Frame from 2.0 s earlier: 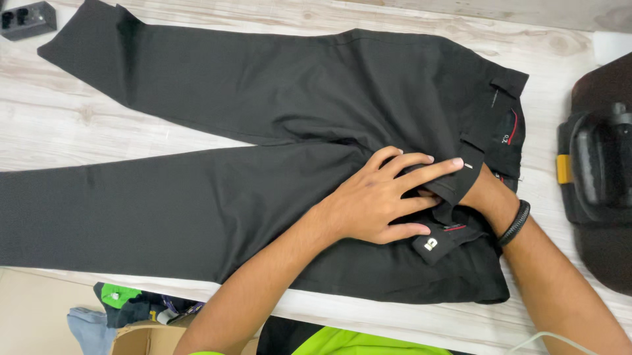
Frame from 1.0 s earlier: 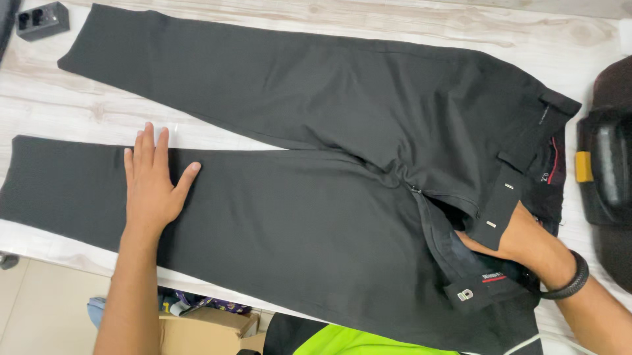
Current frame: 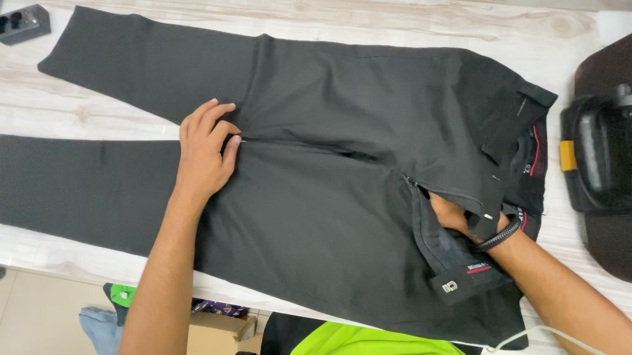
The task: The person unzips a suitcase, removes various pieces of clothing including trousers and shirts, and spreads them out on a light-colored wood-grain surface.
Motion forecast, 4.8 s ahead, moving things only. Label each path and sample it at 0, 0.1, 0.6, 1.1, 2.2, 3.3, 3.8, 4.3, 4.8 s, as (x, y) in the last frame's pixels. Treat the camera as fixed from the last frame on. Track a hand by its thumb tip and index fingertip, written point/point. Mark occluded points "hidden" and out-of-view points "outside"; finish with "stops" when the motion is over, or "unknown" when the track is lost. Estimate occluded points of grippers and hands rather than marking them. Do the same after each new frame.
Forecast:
black trousers: (341, 163) (340, 168) (338, 174) (330, 180) (310, 170) (318, 168) (339, 169) (379, 149) (460, 146)
left hand: (237, 138)/(236, 135) (230, 138)/(229, 137) (212, 146)/(212, 148) (216, 129)/(203, 121) (354, 152)/(367, 154) (401, 195)/(396, 154) (345, 189)/(355, 152) (343, 133)/(364, 105) (449, 266)/(433, 96)
right hand: (415, 185)/(412, 169) (418, 184)/(417, 168) (498, 117)/(492, 112) (416, 185)/(429, 180) (410, 218)/(408, 161) (510, 154)/(498, 144) (527, 153)/(526, 129) (545, 161)/(595, 107) (521, 143)/(530, 119)

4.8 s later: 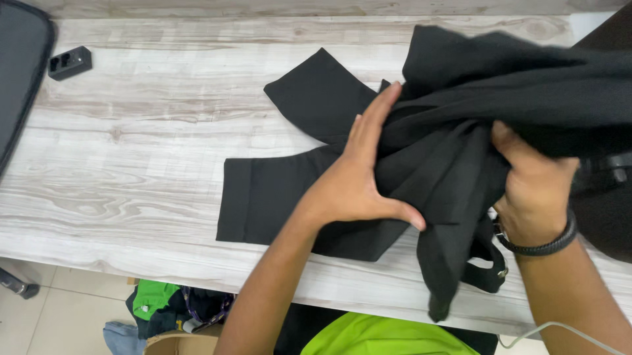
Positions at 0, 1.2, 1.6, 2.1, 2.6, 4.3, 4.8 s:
black trousers: (444, 143) (107, 72) (144, 45) (149, 62) stops
black Minnie shirt with pink bow: hidden hidden hidden outside outside outside (526, 107)
left hand: (432, 230)/(405, 91) (164, 119)/(123, 100) (133, 104)/(109, 88) unknown
right hand: (483, 129)/(488, 110) (391, 207)/(391, 150) (489, 245)/(502, 189) outside unknown

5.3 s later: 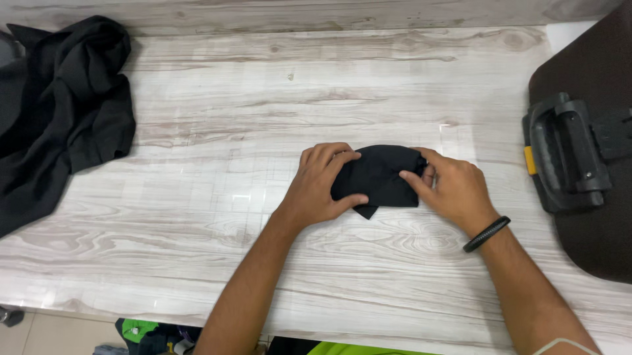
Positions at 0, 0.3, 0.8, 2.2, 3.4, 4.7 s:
black Minnie shirt with pink bow: (380, 177) (379, 175) (381, 175) (383, 199) (374, 221) (367, 179)
left hand: (365, 203)/(355, 159) (355, 207)/(361, 180) (354, 204)/(362, 181) (351, 198)/(368, 178) (354, 203)/(358, 189) (355, 200)/(337, 186)
right hand: (404, 178)/(413, 151) (409, 196)/(394, 146) (416, 189)/(397, 180) (414, 180)/(407, 170) (409, 185)/(409, 178) (394, 200)/(400, 175)

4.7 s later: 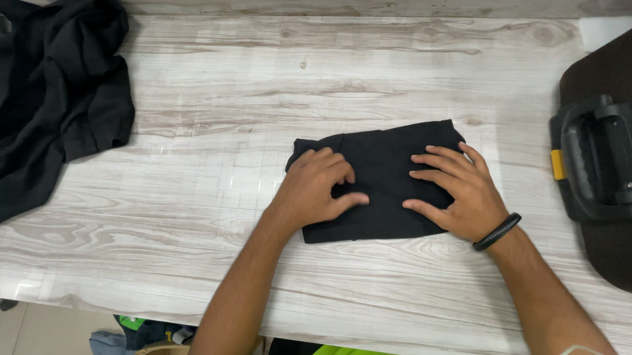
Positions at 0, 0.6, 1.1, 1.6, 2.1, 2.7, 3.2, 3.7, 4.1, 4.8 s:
black Minnie shirt with pink bow: (380, 182) (381, 170) (385, 186) (389, 216) (403, 218) (406, 211) (402, 186) (404, 180) (401, 175) (397, 170)
left hand: (366, 206)/(348, 189) (370, 212)/(364, 206) (383, 244)/(374, 216) (386, 225)/(360, 233) (337, 225)/(340, 222) (336, 175)/(342, 172) (369, 187)/(373, 169) (378, 200)/(364, 152) (377, 203)/(379, 167) (366, 185)/(372, 168)
right hand: (409, 207)/(416, 180) (416, 218)/(405, 197) (438, 202)/(422, 195) (448, 199)/(429, 202) (460, 231)/(451, 217) (481, 180)/(475, 164) (435, 173)/(441, 167) (420, 196)/(422, 171) (408, 231)/(399, 191) (531, 153)/(535, 152)

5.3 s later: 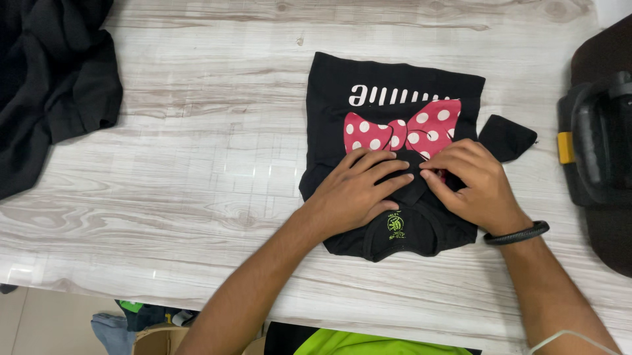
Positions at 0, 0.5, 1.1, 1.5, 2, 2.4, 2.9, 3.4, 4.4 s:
black Minnie shirt with pink bow: (397, 151) (397, 153) (396, 152) (393, 150) (396, 132) (398, 122) (394, 133) (387, 147) (399, 186)
left hand: (397, 208)/(408, 177) (397, 203)/(399, 185) (341, 149)/(344, 154) (308, 140)/(297, 143) (363, 174)/(358, 140) (355, 158)/(345, 138) (313, 143)/(286, 145) (287, 173)/(268, 173) (358, 164)/(347, 126)
right hand: (429, 171)/(432, 162) (422, 175)/(425, 162) (421, 173)/(423, 162) (419, 170)/(421, 160) (419, 168)/(426, 148) (436, 151)/(449, 147) (473, 149)/(497, 141) (426, 171)/(436, 161) (428, 172)/(437, 131)

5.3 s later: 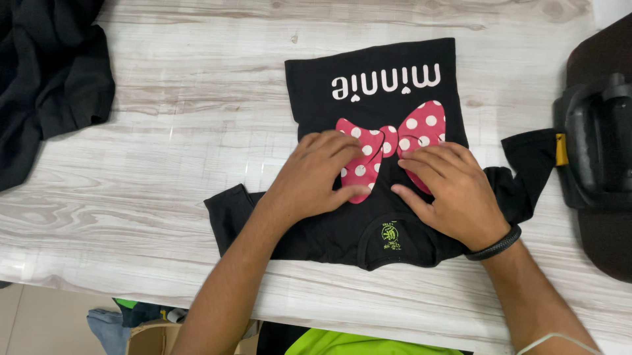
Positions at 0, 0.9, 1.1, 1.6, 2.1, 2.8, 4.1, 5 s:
black Minnie shirt with pink bow: (385, 156) (385, 155) (406, 187) (403, 196) (397, 212) outside hidden (60, 140)
left hand: (362, 189)/(356, 149) (386, 235)/(408, 195) (389, 250)/(406, 164) (362, 184)/(374, 153) (398, 230)/(406, 172) (88, 103)/outside outside outside
right hand: (393, 193)/(401, 157) (412, 206)/(406, 184) (433, 208)/(424, 186) (454, 223)/(428, 197) (399, 219)/(400, 200) (398, 208)/(387, 184) outside outside

